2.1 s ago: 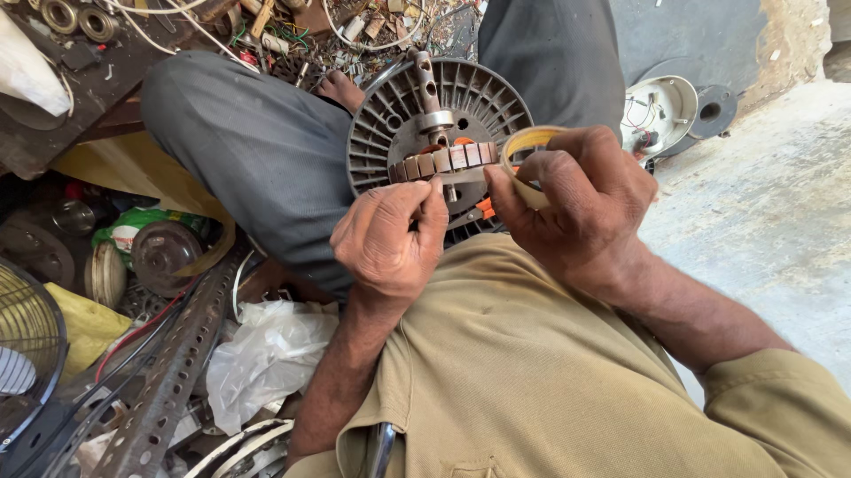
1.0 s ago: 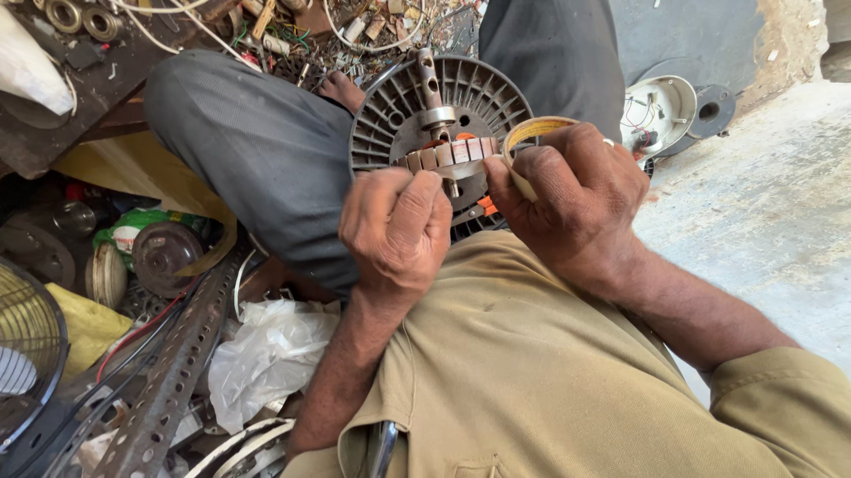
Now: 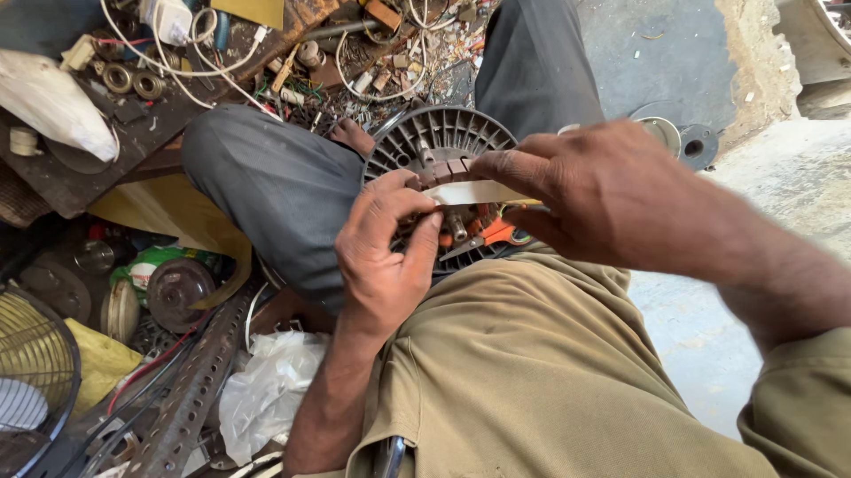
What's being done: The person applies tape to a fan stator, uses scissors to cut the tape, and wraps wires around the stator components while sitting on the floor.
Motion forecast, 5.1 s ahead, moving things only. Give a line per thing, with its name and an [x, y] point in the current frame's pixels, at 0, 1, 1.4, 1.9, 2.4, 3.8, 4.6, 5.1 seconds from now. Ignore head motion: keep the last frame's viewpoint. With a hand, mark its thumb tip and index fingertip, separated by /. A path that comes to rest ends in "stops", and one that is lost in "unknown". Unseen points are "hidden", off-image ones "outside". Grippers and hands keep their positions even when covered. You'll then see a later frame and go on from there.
roll of masking tape: [545, 186] [502, 99] [540, 138] [522, 131] [512, 132] [542, 137] [537, 153] [534, 154]
fan stator with copper coils and shaft: [439, 186] [441, 192] [462, 204] [459, 196] [459, 186] [475, 193] [474, 193] [469, 199]
left hand: [433, 218]/[422, 201] [422, 194]/[407, 177] [447, 206]/[435, 189] [454, 216]/[423, 177] [451, 191]/[455, 141] [504, 231]/[468, 156] [473, 248]/[501, 154] [504, 231]/[468, 162]
right hand: [513, 228]/[481, 171] [490, 65]/[461, 63] [524, 109]/[490, 111] [544, 131]/[475, 124] [531, 191]/[466, 151] [543, 195]/[495, 165] [545, 237]/[496, 175] [527, 197]/[487, 174]

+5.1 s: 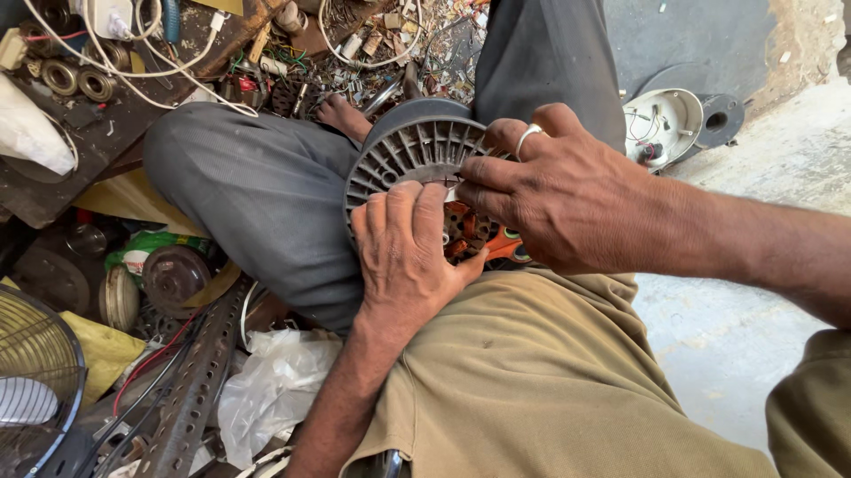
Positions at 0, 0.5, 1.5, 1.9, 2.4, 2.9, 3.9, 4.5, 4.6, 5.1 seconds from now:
roll of masking tape: [512, 170] [513, 170] [515, 169] [511, 172] [506, 176] [511, 186] [519, 204] [519, 208] stops
left hand: [487, 249]/[438, 186] [467, 274]/[447, 178] [470, 267]/[441, 168] [482, 251]/[434, 185] [457, 281]/[472, 191] [479, 249]/[440, 183] [451, 266]/[469, 176] [485, 247]/[440, 187] [487, 241]/[436, 189] [474, 277]/[473, 179]
right hand: [506, 220]/[462, 195] [514, 224]/[457, 185] [517, 232]/[467, 184] [515, 218]/[465, 189] [503, 232]/[473, 194] [503, 220]/[467, 196] [541, 252]/[470, 188] [528, 234]/[475, 186] [529, 247]/[478, 186] [529, 257]/[481, 178]

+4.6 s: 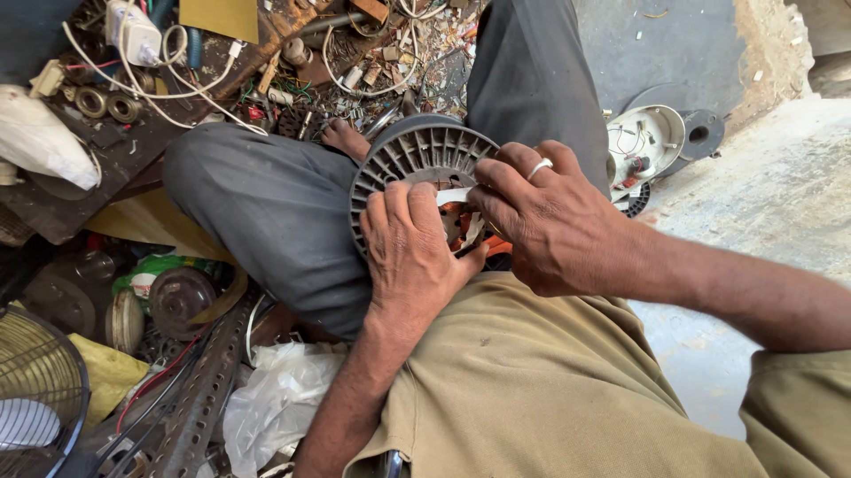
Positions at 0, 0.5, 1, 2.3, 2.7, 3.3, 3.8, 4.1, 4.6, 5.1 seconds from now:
roll of masking tape: [512, 209] [511, 211] [506, 226] hidden hidden [512, 209] [552, 168] [534, 178] [541, 168] [541, 168]
left hand: [483, 242]/[434, 191] [471, 275]/[467, 179] [460, 255]/[462, 182] [436, 207]/[441, 188] [435, 212]/[437, 206] [458, 208]/[450, 210] [451, 209]/[445, 215] [449, 217]/[466, 208] [459, 207]/[462, 199] [459, 208]/[461, 201]
right hand: [523, 246]/[473, 187] [524, 255]/[476, 179] [525, 276]/[474, 196] [475, 211]/[482, 195] [478, 217]/[477, 197] [475, 219]/[473, 202] [538, 131]/[547, 127] [497, 142]/[507, 135] [457, 252]/[493, 236] [464, 237]/[483, 230]

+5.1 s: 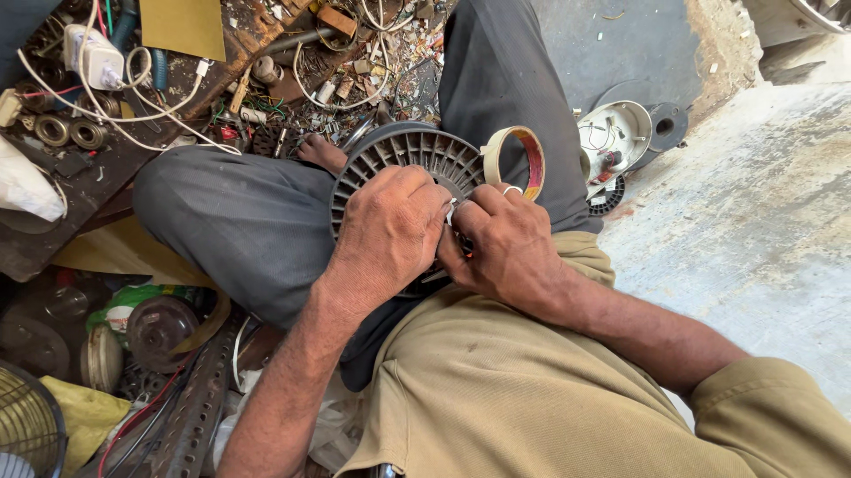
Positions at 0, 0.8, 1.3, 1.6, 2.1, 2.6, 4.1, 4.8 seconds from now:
fan stator with copper coils and shaft: [428, 226] [428, 225] [428, 226] [431, 225] [438, 228] [431, 238] [406, 234] [413, 238]
left hand: [440, 206]/[442, 200] [442, 204]/[442, 195] [443, 202]/[444, 193] [444, 206]/[446, 200] [438, 213]/[448, 212] [438, 321]/[389, 208] [434, 257]/[394, 215] [450, 257]/[415, 197]
right hand: [447, 235]/[465, 227] [450, 233]/[455, 218] [462, 231]/[456, 204] [481, 225]/[471, 210] [484, 219]/[475, 197] [476, 257]/[431, 185] [443, 232]/[432, 207] [450, 252]/[437, 216]

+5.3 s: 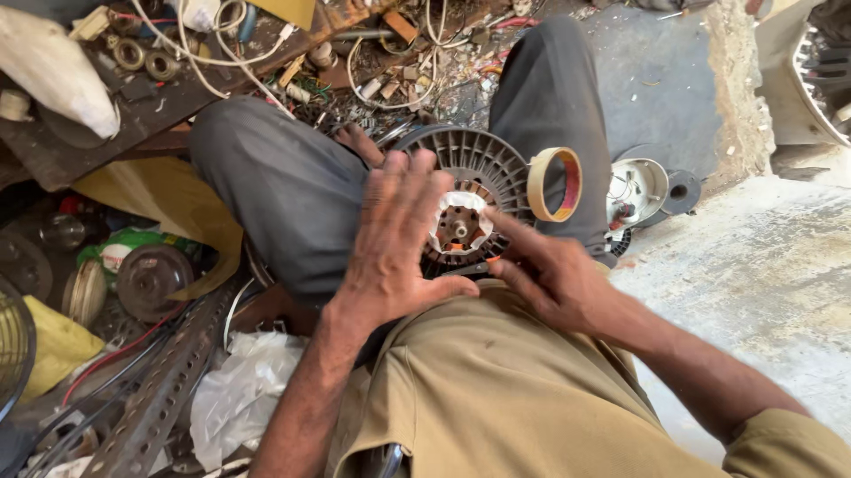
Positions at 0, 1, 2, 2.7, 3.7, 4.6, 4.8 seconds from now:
roll of masking tape: [555, 185] [555, 185] [555, 185] [555, 185] [538, 159] stops
fan stator with copper coils and shaft: [460, 222] [458, 218] [493, 247] [455, 200] [467, 206] [491, 187] [490, 190]
left hand: [480, 295]/[439, 173] [463, 291]/[451, 225] [514, 274]/[514, 287] [461, 254]/[394, 180] [515, 157]/[510, 132] [489, 168]/[490, 163] [495, 169]/[484, 167]
right hand: [501, 269]/[496, 199] [508, 268]/[489, 221] [532, 176]/[507, 162] [470, 244]/[464, 194] [516, 202]/[529, 101] [560, 184]/[496, 166] [554, 196]/[495, 173]

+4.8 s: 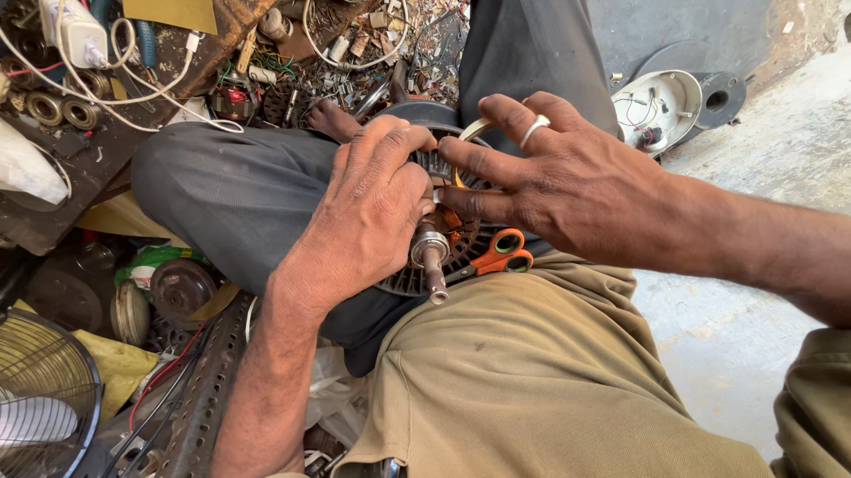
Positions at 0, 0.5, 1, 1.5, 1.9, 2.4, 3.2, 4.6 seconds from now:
fan stator with copper coils and shaft: [429, 223] [435, 225] [436, 228] [440, 227] [441, 225] [440, 225] [439, 227] [452, 230]
left hand: [430, 197]/[417, 198] [390, 197]/[405, 184] [440, 250]/[467, 207] [487, 251]/[432, 184] [484, 283]/[422, 189] [460, 261]/[446, 173] [480, 278]/[429, 193] [468, 295]/[457, 200]
right hand: [505, 213]/[431, 202] [495, 224]/[447, 201] [512, 233]/[453, 206] [495, 218]/[441, 192] [491, 214]/[455, 188] [499, 217]/[462, 193] [500, 222]/[463, 185] [510, 242]/[470, 195]

